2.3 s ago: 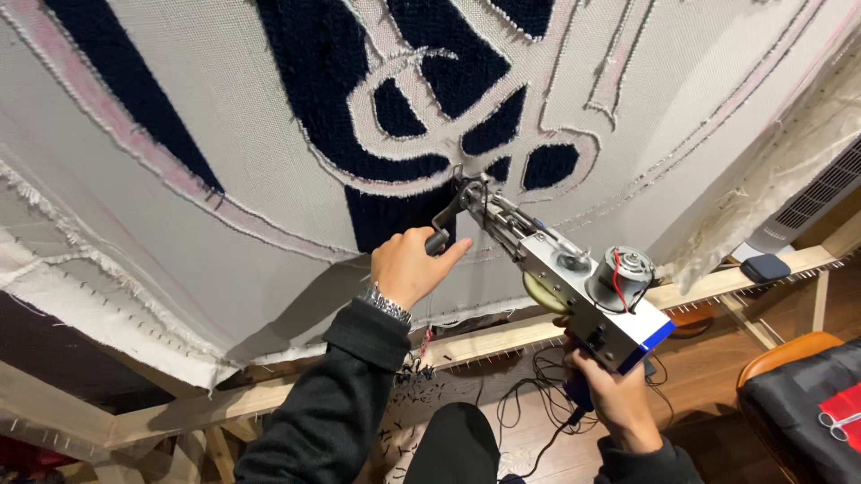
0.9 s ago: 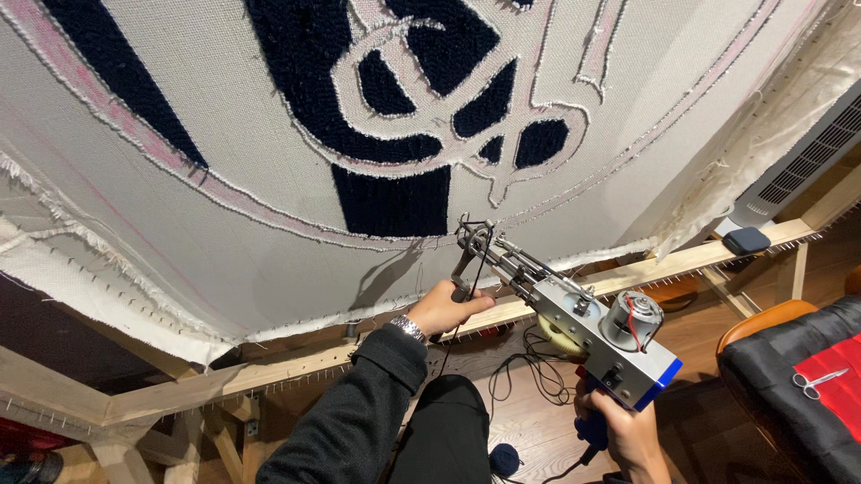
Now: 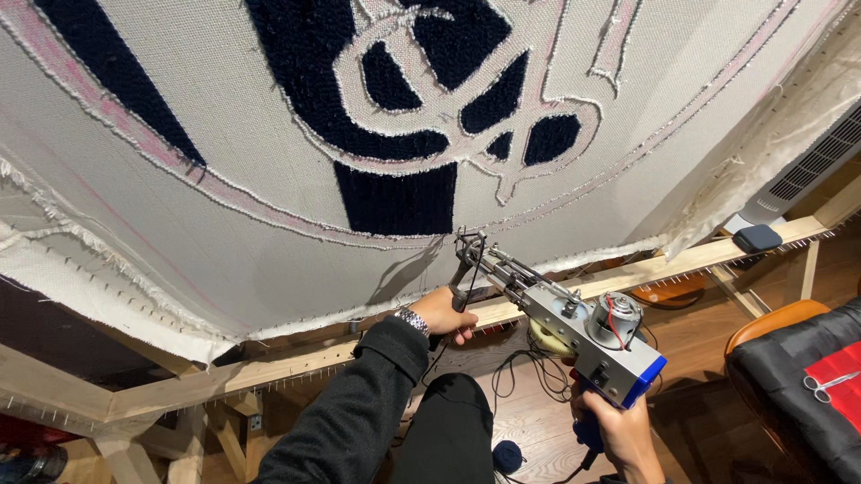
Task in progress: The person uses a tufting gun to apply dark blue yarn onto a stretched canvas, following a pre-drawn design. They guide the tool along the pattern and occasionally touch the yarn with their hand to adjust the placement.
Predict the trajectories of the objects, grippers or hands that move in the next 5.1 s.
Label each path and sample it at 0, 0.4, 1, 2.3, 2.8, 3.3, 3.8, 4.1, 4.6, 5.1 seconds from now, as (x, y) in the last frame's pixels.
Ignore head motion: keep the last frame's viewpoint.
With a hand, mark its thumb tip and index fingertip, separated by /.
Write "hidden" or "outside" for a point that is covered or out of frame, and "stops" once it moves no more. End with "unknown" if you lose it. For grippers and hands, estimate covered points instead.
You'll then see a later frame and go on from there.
silver and blue tufting gun: (576, 329) (573, 328) (571, 326) (537, 290) (542, 288) (549, 282) (559, 274) (562, 266) (570, 253) (585, 256)
left hand: (478, 324)/(474, 331) (474, 319)/(469, 323) (481, 319)/(466, 322) (471, 278)/(440, 282) (476, 274)/(432, 281) (476, 265)/(427, 271) (479, 255)/(435, 261) (480, 246)/(435, 257) (478, 231)/(429, 243) (467, 231)/(463, 243)
right hand: (584, 400)/(584, 388) (584, 397)/(588, 373) (582, 396)/(584, 383) (548, 357)/(559, 346) (552, 356)/(560, 344) (558, 353)/(574, 339) (562, 347)/(565, 345) (564, 340)/(572, 336) (573, 325)/(582, 309) (585, 334)/(585, 309)

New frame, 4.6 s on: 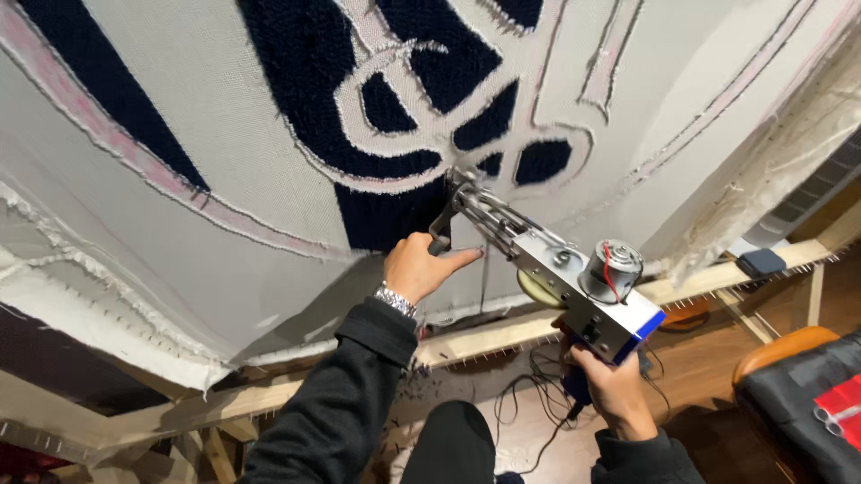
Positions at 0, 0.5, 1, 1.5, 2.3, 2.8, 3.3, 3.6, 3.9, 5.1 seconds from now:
silver and blue tufting gun: (572, 280) (586, 284) (626, 314) (626, 346) (580, 353) (570, 344) (543, 317) (547, 315) (550, 313) (560, 298)
left hand: (479, 258)/(431, 270) (468, 258)/(464, 270) (505, 288)/(502, 297) (512, 330)/(496, 339) (493, 344)/(466, 349) (489, 338)/(471, 343) (477, 306)/(445, 315) (481, 304)/(453, 311) (482, 301)/(450, 303) (487, 286)/(435, 289)
right hand: (576, 353)/(585, 337) (589, 363)/(589, 337) (632, 400)/(629, 412) (626, 435)/(621, 414) (592, 426)/(587, 410) (583, 417)/(579, 402) (556, 386)/(565, 377) (559, 387)/(568, 380) (562, 387)/(569, 375) (574, 372)/(578, 370)

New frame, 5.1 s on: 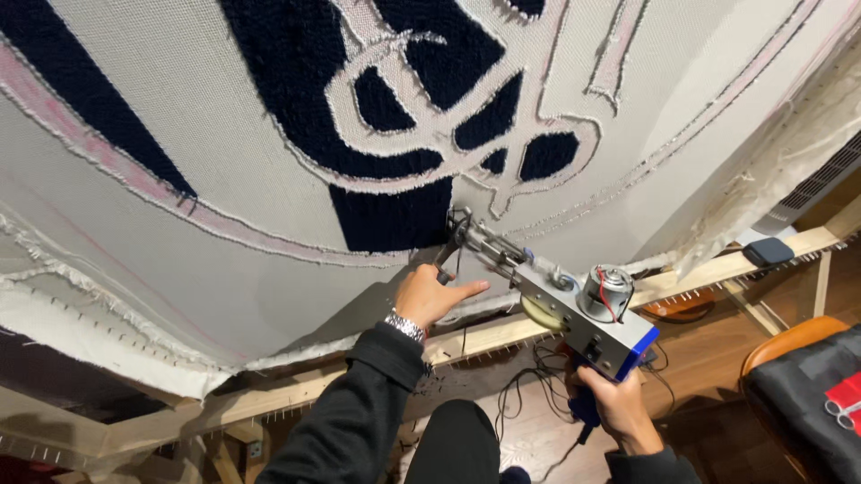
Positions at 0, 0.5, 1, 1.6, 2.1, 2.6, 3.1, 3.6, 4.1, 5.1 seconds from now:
silver and blue tufting gun: (565, 300) (571, 289) (577, 279) (586, 267) (616, 295) (669, 339) (624, 364) (656, 374) (670, 383) (665, 385)
left hand: (489, 289)/(435, 294) (489, 278)/(451, 278) (492, 266)/(442, 280) (488, 252)/(434, 261) (506, 288)/(504, 288) (537, 309)/(530, 319) (519, 349)/(505, 333) (467, 263)/(471, 248) (458, 258)/(457, 255) (449, 272)/(443, 268)
right hand: (580, 374)/(584, 371) (579, 369)/(587, 366) (583, 358)/(589, 348) (586, 345)/(585, 334) (620, 383)/(623, 377) (668, 429)/(663, 418) (625, 450)/(621, 431) (655, 464)/(655, 442) (663, 475)/(658, 449) (659, 482)/(657, 457)

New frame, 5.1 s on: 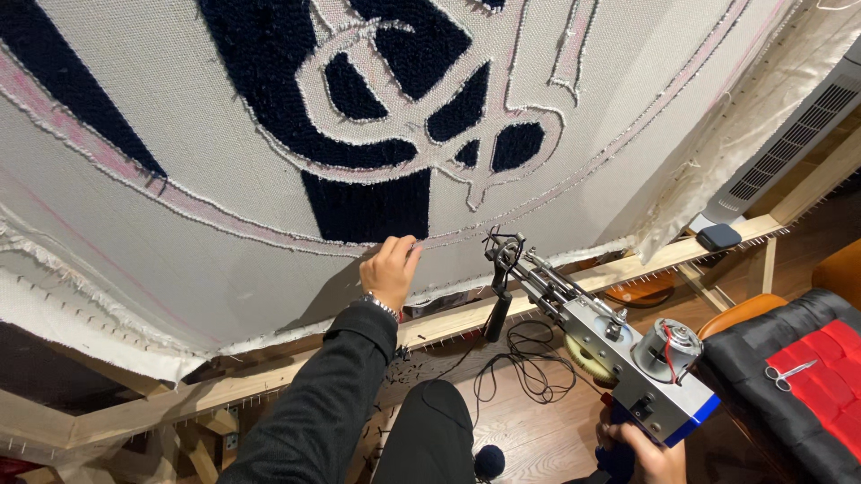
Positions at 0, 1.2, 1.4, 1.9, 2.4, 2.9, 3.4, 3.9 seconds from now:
silver and blue tufting gun: (616, 350) (603, 351) (589, 348) (584, 341) (586, 345) (585, 348) (586, 351) (548, 338)
left hand: (421, 252)/(415, 248) (451, 286)/(442, 294) (470, 305)/(471, 297) (470, 318)/(460, 294) (457, 332)/(454, 318) (468, 321)/(454, 341) (469, 333)/(448, 349) (455, 315)/(425, 304)
right hand: (609, 435)/(608, 414) (600, 437)/(596, 411) (591, 433)/(584, 411) (582, 427)/(566, 392) (582, 429)/(564, 393) (583, 433)/(561, 392) (584, 435)/(566, 398) (552, 414)/(554, 407)

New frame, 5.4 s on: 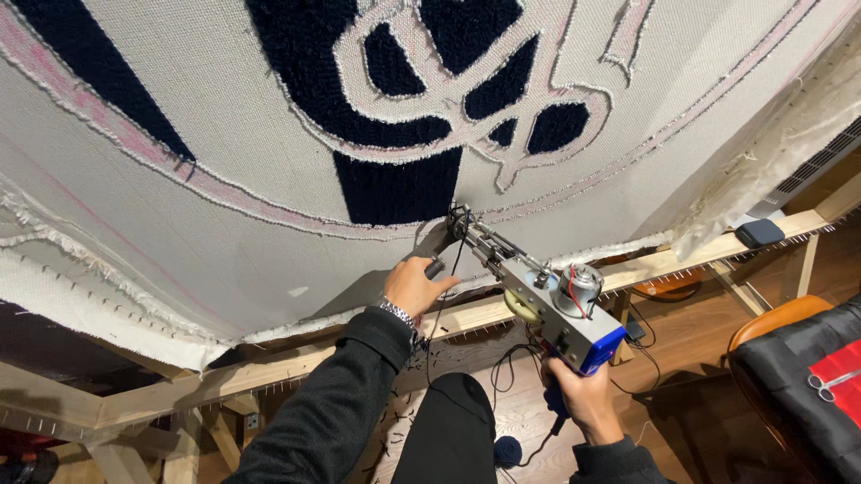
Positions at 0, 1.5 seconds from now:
silver and blue tufting gun: (543, 297) (562, 280)
left hand: (462, 284)/(431, 268) (469, 261)/(426, 268)

